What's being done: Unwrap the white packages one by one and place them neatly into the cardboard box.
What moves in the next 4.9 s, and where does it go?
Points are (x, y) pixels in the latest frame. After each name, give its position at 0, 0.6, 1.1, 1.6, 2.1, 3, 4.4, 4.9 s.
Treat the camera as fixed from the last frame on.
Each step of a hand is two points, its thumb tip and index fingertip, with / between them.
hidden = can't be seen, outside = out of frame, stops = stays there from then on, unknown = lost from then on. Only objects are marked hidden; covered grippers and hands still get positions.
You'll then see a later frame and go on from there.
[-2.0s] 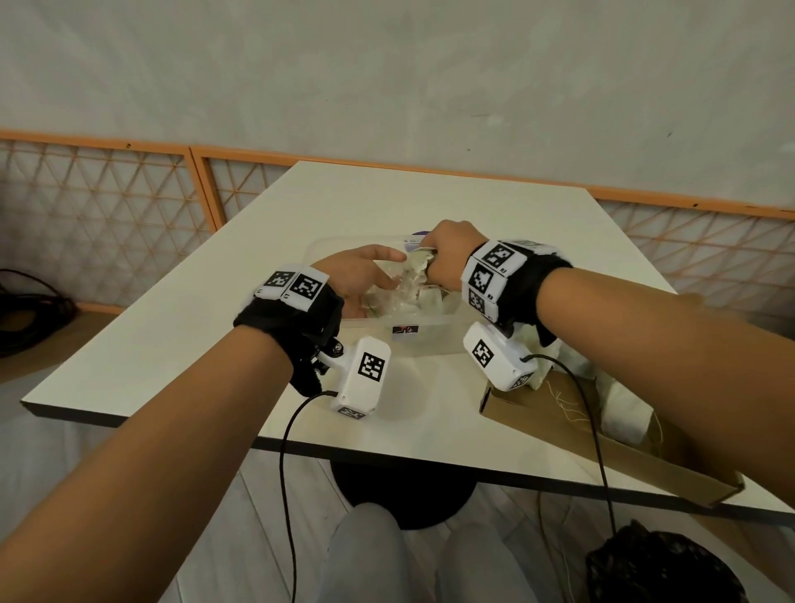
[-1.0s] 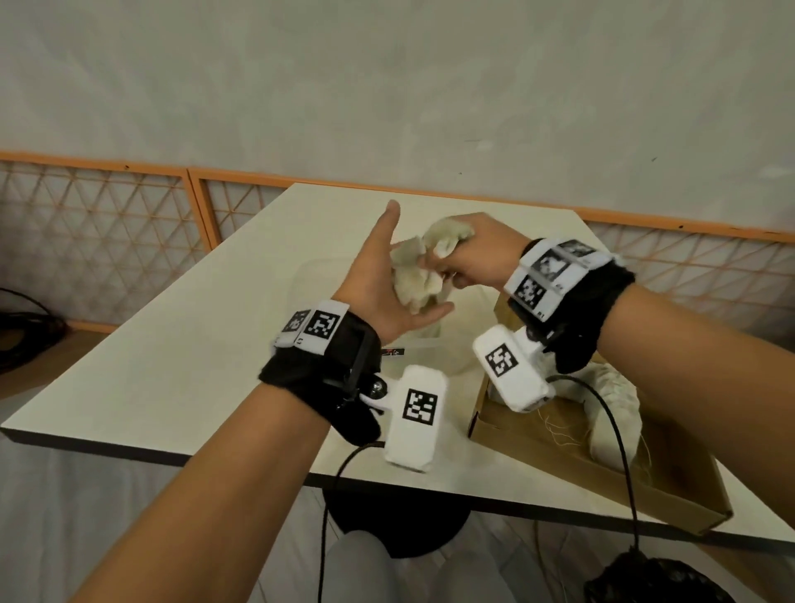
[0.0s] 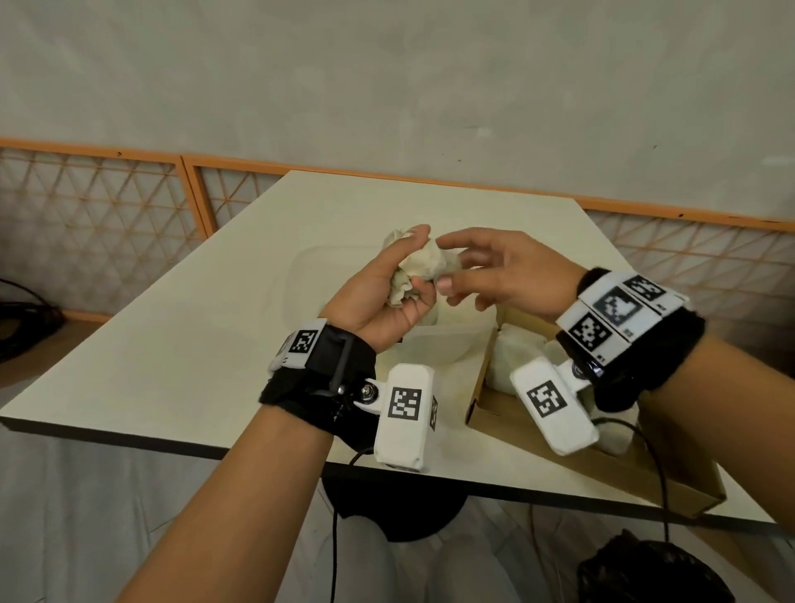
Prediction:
bunch of white tea bags: (415, 265) (535, 336) (539, 346) stops
white tea bag: hidden (655, 358) (673, 393) (633, 399) (614, 426) (622, 432) stops
white tea bag: hidden hidden hidden hidden hidden hidden (594, 343) (677, 384)
left hand: (424, 234)/(430, 235) (553, 304)/(553, 305) (559, 319)/(558, 316) (553, 319)/(552, 316) (548, 315)/(548, 321) (546, 315)/(550, 315) (565, 337)/(559, 321) (560, 328)/(558, 316)
right hand: (436, 287)/(428, 247) (648, 377)/(651, 368) (650, 391)/(649, 389) (634, 392)/(633, 358) (613, 413)/(619, 408) (611, 438)/(594, 440) (609, 332)/(608, 322) (685, 361)/(689, 359)

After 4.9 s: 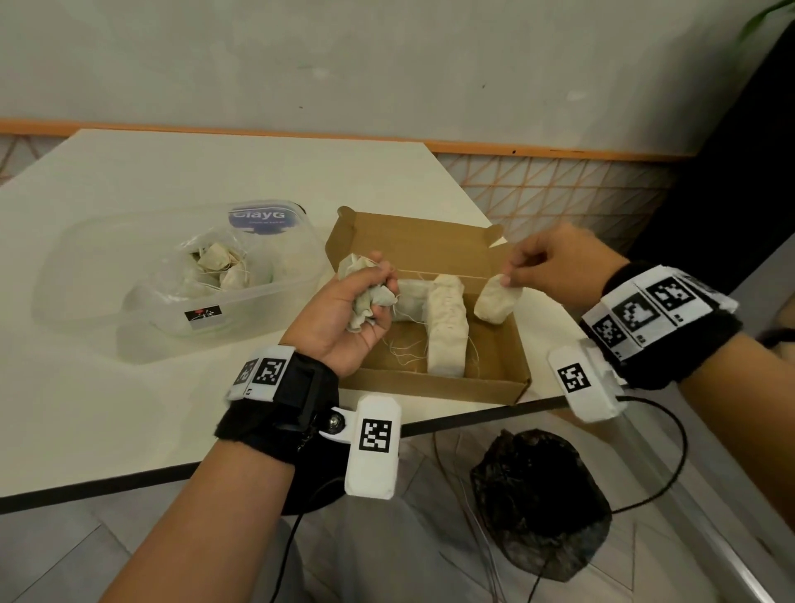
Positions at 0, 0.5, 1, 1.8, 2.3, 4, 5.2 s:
bunch of white tea bags: (365, 290) (363, 289) (364, 291) (365, 281) (366, 281) (371, 271) (366, 268)
white tea bag: (447, 354) (447, 354) (447, 354) (447, 354) (447, 354) (416, 350) (413, 349)
white tea bag: (497, 298) (481, 316) (479, 314) stops
left hand: (387, 266)/(382, 254) (384, 264)/(379, 254) (347, 246)/(388, 259) (396, 277)/(391, 258) (399, 281)/(384, 268) (384, 265)/(383, 269) (378, 263)/(382, 265)
right hand: (500, 277)/(505, 274) (478, 290)/(476, 286) (383, 285)/(396, 264) (384, 255)/(390, 246) (417, 264)/(418, 258) (412, 332)/(452, 320) (424, 306)/(421, 310)

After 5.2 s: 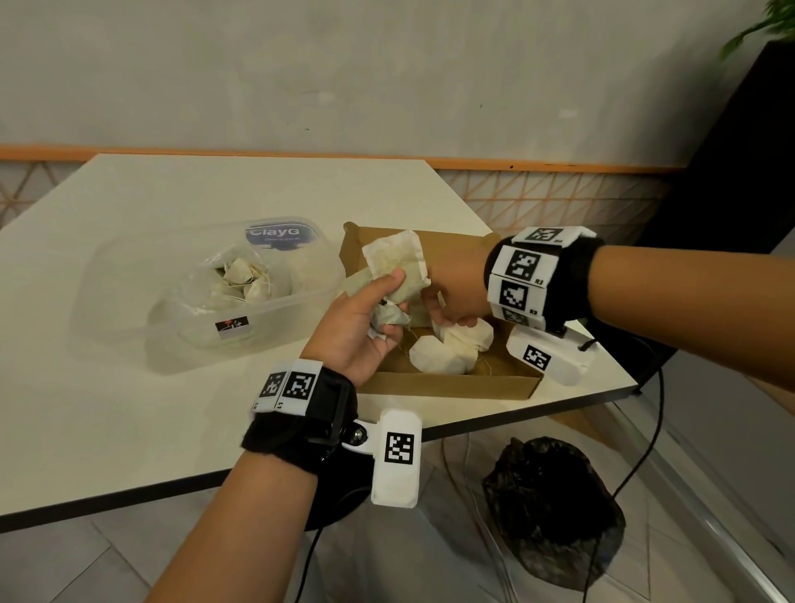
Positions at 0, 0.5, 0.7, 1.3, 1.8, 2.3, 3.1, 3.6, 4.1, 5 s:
bunch of white tea bags: (390, 280) (391, 279) (391, 279) (389, 278) (390, 277) (390, 278) (391, 280) (391, 279) (373, 272) (290, 337)
white tea bag: (435, 356) (435, 356) (435, 356) (435, 356) (433, 354) (467, 350) (467, 362) stops
white tea bag: (472, 334) (490, 306) (499, 314) (485, 310) hidden hidden (482, 311) stops
left hand: (402, 274)/(404, 276) (403, 274)/(403, 278) (402, 274)/(403, 277) (401, 275)/(403, 276) (399, 273)/(401, 274) (402, 274)/(402, 274) (401, 274)/(402, 274) (403, 275)/(407, 273) (377, 261)/(390, 255) (305, 334)/(305, 331)
right hand: (443, 315)/(441, 318) (481, 301)/(504, 300) (500, 306)/(489, 285) (488, 298)/(488, 285) (413, 341)/(404, 321) (467, 342)/(473, 343) (468, 292)/(462, 279) (454, 269)/(454, 250) (413, 333)/(428, 339) (416, 390)/(389, 387)

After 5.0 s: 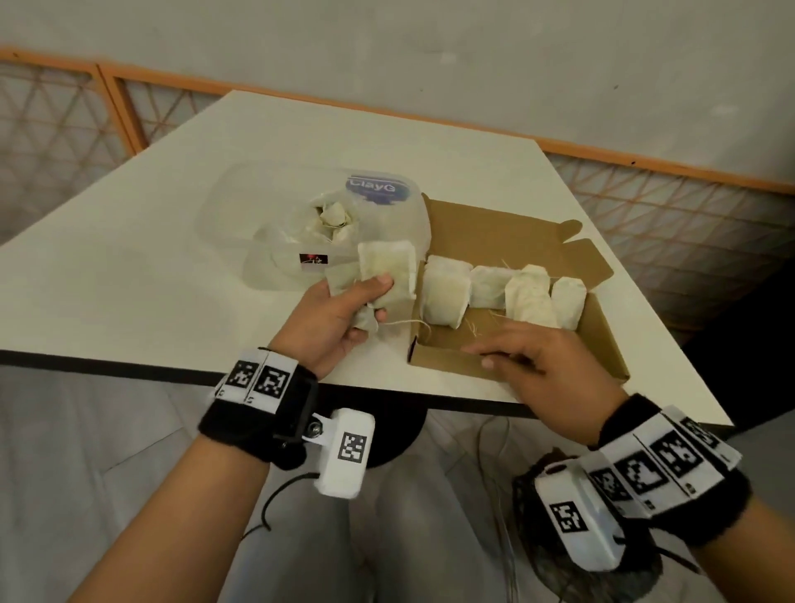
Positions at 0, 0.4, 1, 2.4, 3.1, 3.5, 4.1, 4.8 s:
bunch of white tea bags: (375, 280) (378, 284) (339, 293) (408, 275) (446, 277) (439, 270) (434, 265) (470, 273)
white tea bag: (388, 270) (396, 280) (462, 292) (470, 253) (561, 246) (585, 313) (569, 319) (579, 316)
left hand: (390, 280)/(390, 277) (403, 291)/(397, 282) (360, 263)/(358, 272) (434, 251)/(448, 253) (479, 282)/(470, 290) (469, 274)/(467, 275) (468, 265)/(464, 269) (479, 253)/(505, 248)
right hand: (483, 360)/(457, 350) (424, 281)/(422, 244) (459, 279)/(458, 276) (469, 230)/(476, 231) (573, 233)/(573, 227) (593, 296)/(581, 291) (567, 303)/(559, 292) (479, 316)/(494, 296)

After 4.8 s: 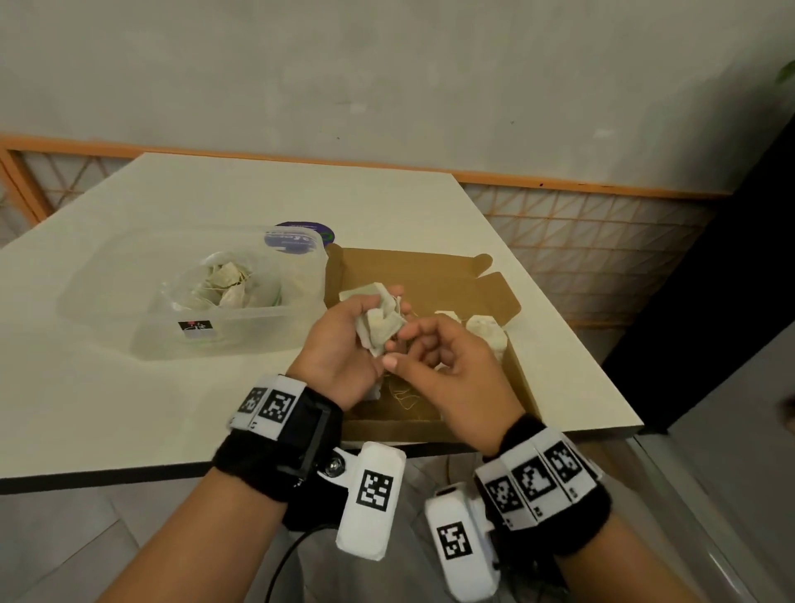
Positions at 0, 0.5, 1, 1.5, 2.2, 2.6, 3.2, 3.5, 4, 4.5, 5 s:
bunch of white tea bags: (376, 318) (391, 326) (390, 323) (369, 310) (358, 302) (309, 305) (332, 319) (339, 314) (362, 336) (352, 351) (293, 392)
white tea bag: hidden hidden (436, 325) (433, 322) (429, 320) (395, 352) (385, 356) stops
white tea bag: hidden hidden hidden hidden hidden hidden hidden hidden (360, 282) (383, 282) (354, 383)
left hand: (383, 298)/(406, 290) (390, 297)/(417, 296) (436, 324)/(428, 333) (414, 304)/(408, 311) (399, 294)/(410, 302) (329, 274)/(346, 278) (324, 267)/(362, 281) (301, 261)/(376, 272) (368, 297)/(374, 285) (368, 291)/(368, 293) (316, 335)/(306, 332)
right hand: (383, 364)/(395, 341) (415, 333)/(423, 333) (430, 333)/(450, 301) (466, 313)/(466, 316) (439, 305)/(440, 300) (402, 336)/(398, 328) (391, 303)/(392, 294) (326, 338)/(339, 295) (365, 281)/(363, 303) (381, 290)/(377, 285) (361, 383)/(361, 383)

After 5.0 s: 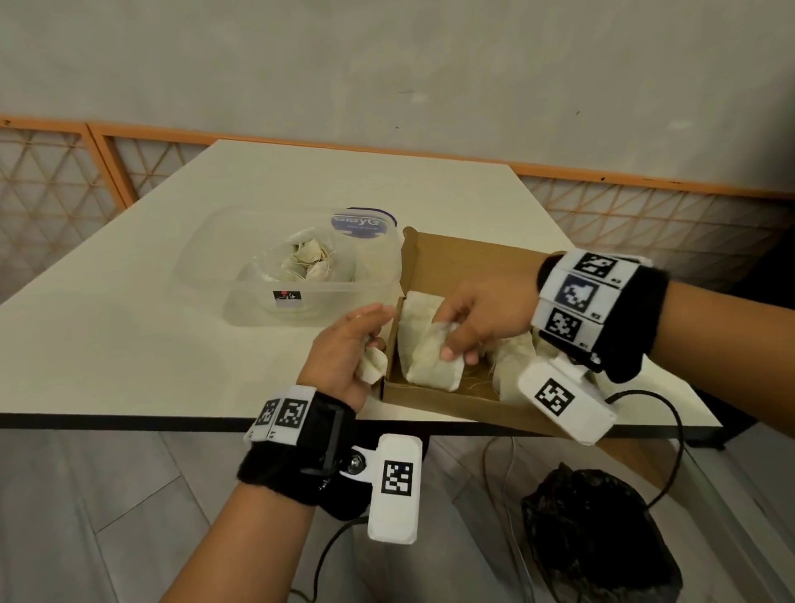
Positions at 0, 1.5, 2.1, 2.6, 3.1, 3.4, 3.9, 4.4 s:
bunch of white tea bags: (371, 363) (395, 289) hidden hidden hidden hidden hidden hidden
white tea bag: hidden (439, 287) (429, 351) (424, 352) (424, 352) (424, 352) (424, 352) hidden
white tea bag: hidden hidden (380, 289) (371, 297) (386, 294) (420, 272) (433, 287) (425, 363)
left hand: (394, 312)/(385, 308) (396, 272)/(412, 253) (384, 277)/(394, 267) (375, 283)/(384, 273) (383, 280)/(399, 271) (417, 260)/(433, 251) (418, 289)/(421, 278) (401, 342)/(402, 305)
right hand: (438, 358)/(438, 359) (446, 299)/(447, 289) (441, 346)/(434, 337) (451, 322)/(444, 307) (423, 346)/(412, 338) (423, 282)/(423, 291) (430, 280)/(431, 273) (423, 357)/(418, 354)

